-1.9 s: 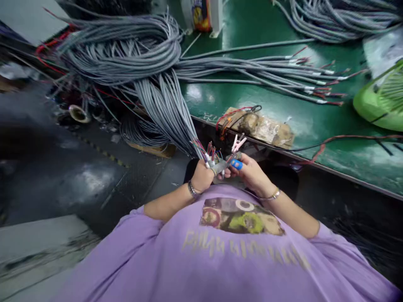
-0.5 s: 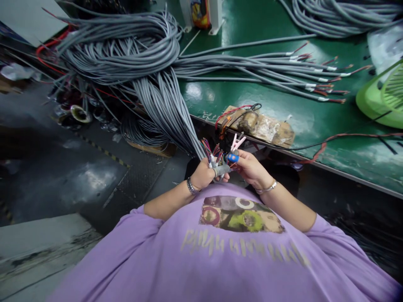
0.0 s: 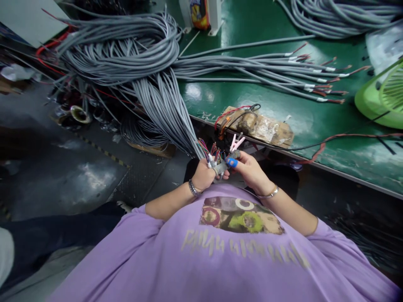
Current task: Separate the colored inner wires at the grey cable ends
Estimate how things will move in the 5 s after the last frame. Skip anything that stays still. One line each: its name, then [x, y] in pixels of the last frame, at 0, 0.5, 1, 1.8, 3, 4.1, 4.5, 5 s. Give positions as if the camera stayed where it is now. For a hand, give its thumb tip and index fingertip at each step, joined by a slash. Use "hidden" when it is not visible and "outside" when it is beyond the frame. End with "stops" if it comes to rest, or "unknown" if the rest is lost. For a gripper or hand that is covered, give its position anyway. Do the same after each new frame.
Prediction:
left hand: [231, 164]/[225, 169] [230, 159]/[225, 166] [235, 161]/[229, 167] [233, 158]/[228, 164] [232, 162]/[226, 169] [228, 157]/[225, 164] [229, 156]/[225, 161] [230, 154]/[227, 163]
right hand: [228, 161]/[230, 162] [247, 137]/[235, 149] [246, 131]/[235, 143] [245, 134]/[234, 146] [250, 131]/[233, 142] [249, 132]/[234, 145] [240, 136]/[234, 144] [246, 131]/[231, 140]

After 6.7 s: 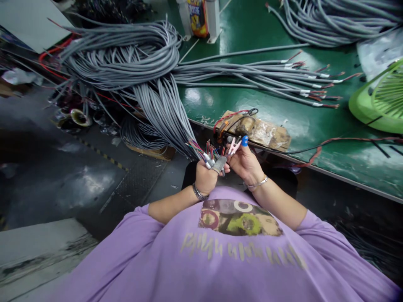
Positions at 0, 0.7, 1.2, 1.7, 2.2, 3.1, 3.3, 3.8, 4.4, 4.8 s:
bunch of grey cables with colored wire ends: [209, 160] [204, 163] [214, 165] [216, 174] [183, 171] [213, 170] [215, 170] [204, 166] stops
left hand: [226, 157]/[225, 165] [221, 162]/[221, 169] [233, 177]/[228, 161] [231, 183]/[229, 165] [199, 170]/[204, 165] [235, 177]/[229, 176] [235, 178]/[227, 171] [224, 164]/[219, 169] stops
right hand: [243, 134]/[233, 144] [250, 138]/[235, 146] [246, 164]/[243, 163] [224, 176]/[225, 172] [242, 173]/[243, 171] [229, 167]/[232, 168] [230, 167]/[233, 168] [225, 174]/[229, 177] [227, 167]/[230, 167] [226, 172]/[230, 172]

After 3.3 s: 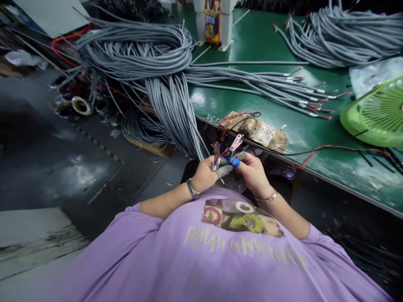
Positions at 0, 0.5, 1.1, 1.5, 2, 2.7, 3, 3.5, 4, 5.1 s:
bunch of grey cables with colored wire ends: [217, 163] [207, 158] [209, 159] [207, 157] [212, 159] [211, 160] [211, 154] [211, 148] stops
left hand: [235, 171]/[228, 166] [226, 158]/[220, 163] [229, 161]/[222, 164] [227, 159]/[222, 163] [229, 171]/[222, 172] [228, 171]/[221, 172] [229, 164]/[222, 166] [230, 157]/[223, 162] [232, 159]/[225, 162] [233, 155]/[225, 160]
right hand: [231, 160]/[234, 162] [226, 167]/[229, 171] [228, 161]/[231, 163] [227, 166]/[230, 167] [229, 163]/[231, 156] [232, 158]/[232, 154] [243, 140]/[231, 150] [248, 133]/[230, 145] [248, 131]/[232, 143] [243, 135]/[233, 142]

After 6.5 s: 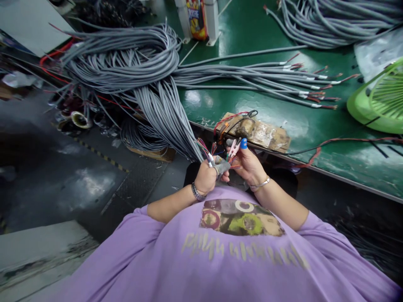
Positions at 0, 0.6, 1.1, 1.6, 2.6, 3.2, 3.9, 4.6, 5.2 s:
left hand: [233, 162]/[226, 167] [227, 168]/[221, 172] [231, 162]/[223, 166] [232, 164]/[224, 169] [231, 161]/[223, 166] [229, 161]/[223, 167] [226, 166]/[220, 170] [227, 165]/[222, 170] [229, 161]/[222, 165]
right hand: [242, 136]/[231, 145] [243, 136]/[231, 145] [244, 140]/[233, 150] [244, 137]/[231, 148] [243, 136]/[227, 147] [244, 136]/[230, 147] [242, 140]/[232, 146] [227, 164]/[229, 162] [246, 137]/[232, 147]

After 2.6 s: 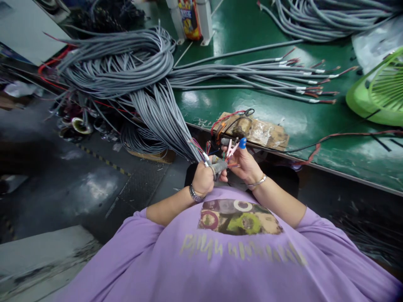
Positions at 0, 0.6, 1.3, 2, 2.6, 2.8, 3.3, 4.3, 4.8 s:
right hand: [240, 135]/[225, 147] [241, 135]/[228, 147] [239, 140]/[229, 146] [225, 165]/[227, 163] [243, 136]/[230, 147] [240, 135]/[230, 146] [239, 136]/[229, 145] [238, 142]/[232, 149] [240, 133]/[229, 146]

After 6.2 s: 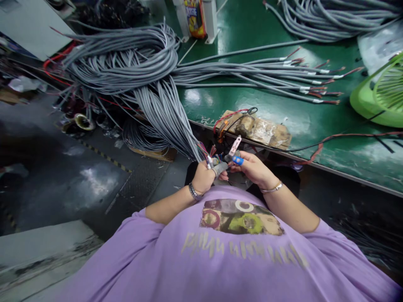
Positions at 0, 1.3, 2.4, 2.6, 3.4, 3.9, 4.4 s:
right hand: [234, 159]/[231, 161] [223, 161]/[226, 163] [223, 161]/[227, 162] [221, 161]/[223, 162] [244, 141]/[237, 152] [245, 135]/[231, 149] [249, 133]/[232, 147]

